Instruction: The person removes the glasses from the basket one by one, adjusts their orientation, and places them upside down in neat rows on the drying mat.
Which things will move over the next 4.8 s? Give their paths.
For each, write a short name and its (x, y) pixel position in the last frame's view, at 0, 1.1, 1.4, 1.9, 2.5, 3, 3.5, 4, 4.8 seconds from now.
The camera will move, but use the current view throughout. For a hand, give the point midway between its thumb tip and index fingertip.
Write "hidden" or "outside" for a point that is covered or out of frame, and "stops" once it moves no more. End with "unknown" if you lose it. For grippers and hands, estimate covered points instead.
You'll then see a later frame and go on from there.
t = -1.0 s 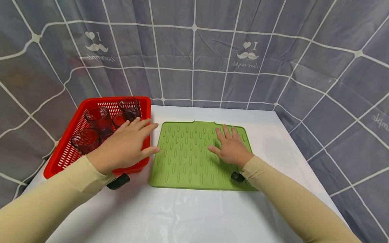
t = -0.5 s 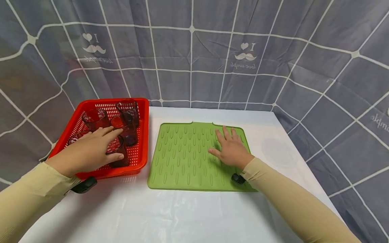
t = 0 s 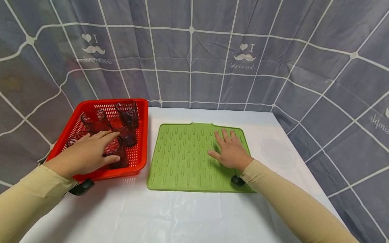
translucent blue-grey drinking glass: (116, 153) (118, 149) (119, 141) (130, 130) (158, 130) (177, 136) (186, 141) (191, 144) (193, 144)
left hand: (117, 147) (122, 144) (122, 137) (133, 126) (157, 124) (174, 131) (182, 137) stops

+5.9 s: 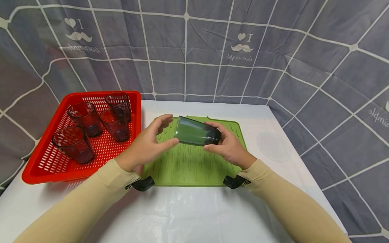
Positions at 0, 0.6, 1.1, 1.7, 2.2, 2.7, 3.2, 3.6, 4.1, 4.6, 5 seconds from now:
translucent blue-grey drinking glass: (198, 132) (208, 124) (215, 123) (222, 121) (226, 119) (230, 118) (232, 117) (232, 119) (231, 121) stops
left hand: (173, 127) (154, 132) (145, 143) stops
right hand: (203, 135) (215, 127) (222, 124) (228, 119) (232, 115) (234, 114) (234, 112) (234, 111) (231, 112) (229, 113) (229, 113)

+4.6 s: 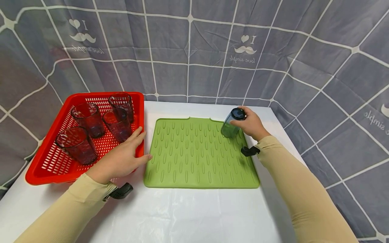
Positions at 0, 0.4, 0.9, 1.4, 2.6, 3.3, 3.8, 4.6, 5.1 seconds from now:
right hand: (232, 115) (232, 115) (232, 114) (231, 114) (230, 114) (232, 114) (233, 112) (223, 112) (210, 119)

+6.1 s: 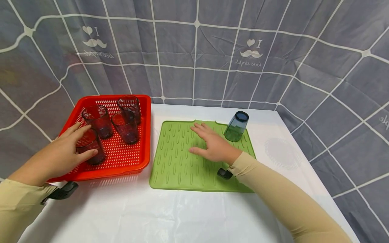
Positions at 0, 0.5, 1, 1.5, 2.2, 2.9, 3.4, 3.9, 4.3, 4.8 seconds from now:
translucent blue-grey drinking glass: (89, 146) (89, 146) (91, 145) (93, 145) (103, 142) (113, 134) (125, 128) (147, 127) (156, 131) (163, 135)
left hand: (91, 138) (87, 136) (86, 135) (90, 137) (101, 134) (110, 129) (117, 122) (137, 123) (146, 126) (152, 129)
right hand: (187, 138) (174, 143) (161, 148) (156, 149) unknown

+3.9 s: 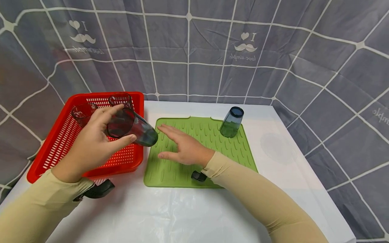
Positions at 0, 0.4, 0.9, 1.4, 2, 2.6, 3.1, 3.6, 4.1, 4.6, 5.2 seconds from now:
translucent blue-grey drinking glass: (134, 127) (145, 130) (153, 134) (157, 135) (159, 133) (167, 128) (180, 120) (189, 118) (197, 116) (204, 116) (208, 117)
left hand: (128, 121) (138, 124) (144, 127) (142, 128) (142, 128) (143, 131) (141, 140) (142, 144) stops
right hand: (155, 141) (157, 140) (158, 140) (162, 139) (166, 135) (173, 129) (186, 119) (194, 115) (201, 111) (204, 110) (208, 109)

